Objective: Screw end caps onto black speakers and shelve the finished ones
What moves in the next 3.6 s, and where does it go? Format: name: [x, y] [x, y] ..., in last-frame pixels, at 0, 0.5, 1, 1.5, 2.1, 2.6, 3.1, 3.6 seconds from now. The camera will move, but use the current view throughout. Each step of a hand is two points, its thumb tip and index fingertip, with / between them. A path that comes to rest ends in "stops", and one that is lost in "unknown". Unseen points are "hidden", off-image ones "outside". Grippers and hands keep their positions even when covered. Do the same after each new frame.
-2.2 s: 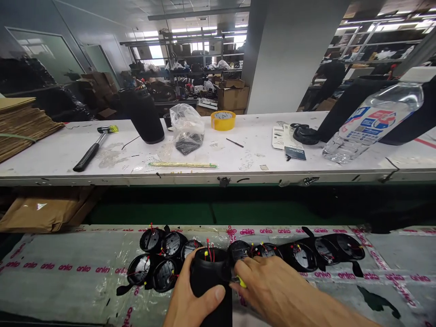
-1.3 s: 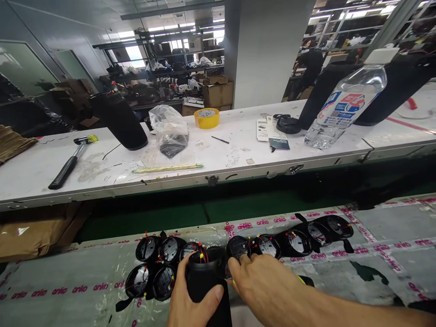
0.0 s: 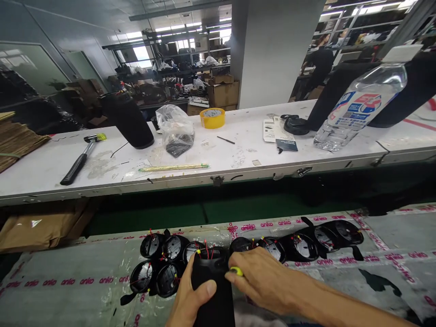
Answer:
black and yellow utility knife: [237, 272] [227, 275] [225, 284] [219, 283] [231, 282] [232, 280] [234, 278] [236, 280]
black cylindrical speaker: [212, 286] [203, 284] [198, 283] [194, 280] [196, 275] [202, 294] [204, 296] [207, 295]
left hand: [211, 276]/[213, 249] [205, 267]/[192, 247] [205, 272]/[185, 252] [196, 268]/[180, 251] [170, 264]/[176, 242] [190, 279]/[196, 250] [210, 294]/[201, 248] [217, 293]/[203, 249]
right hand: [231, 273]/[234, 273] [233, 285]/[228, 290] [227, 285]/[226, 292] [222, 286]/[218, 285] [218, 307]/[212, 269] unknown

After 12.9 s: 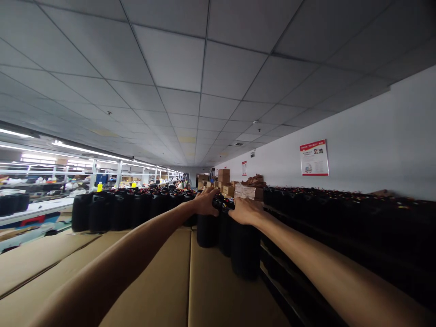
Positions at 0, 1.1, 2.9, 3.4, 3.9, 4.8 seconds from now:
left hand: [220, 207]/[222, 194] [225, 213]/[225, 206] unknown
right hand: [228, 210]/[234, 206] [226, 202]/[231, 201] [237, 251]/[237, 229] unknown

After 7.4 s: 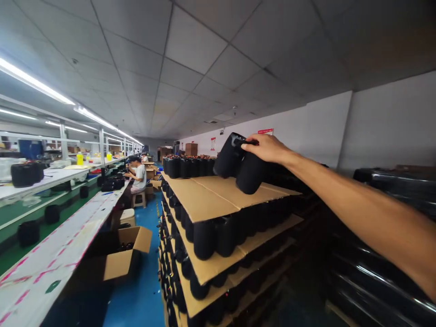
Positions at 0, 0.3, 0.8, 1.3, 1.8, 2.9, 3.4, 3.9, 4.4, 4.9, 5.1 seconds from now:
pair of black speakers: [241, 164] [264, 165] [255, 170] stops
pair of black speakers: hidden hidden [213, 166] [227, 167] [229, 169] hidden [228, 168] stops
right hand: [243, 146]/[244, 142] [258, 153]/[260, 151] [249, 160]/[250, 158] [248, 162]/[249, 160] [247, 162]/[248, 160] [252, 160]/[253, 156] [253, 162]/[253, 159] stops

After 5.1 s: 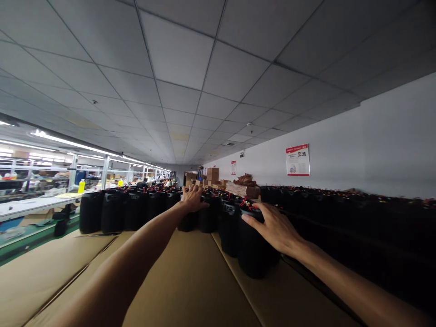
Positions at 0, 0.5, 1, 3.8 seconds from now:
left hand: [204, 202]/[203, 192] [195, 203]/[193, 198] [194, 204]/[194, 194] unknown
right hand: [246, 215]/[250, 207] [245, 215]/[251, 207] [253, 202]/[254, 198] unknown

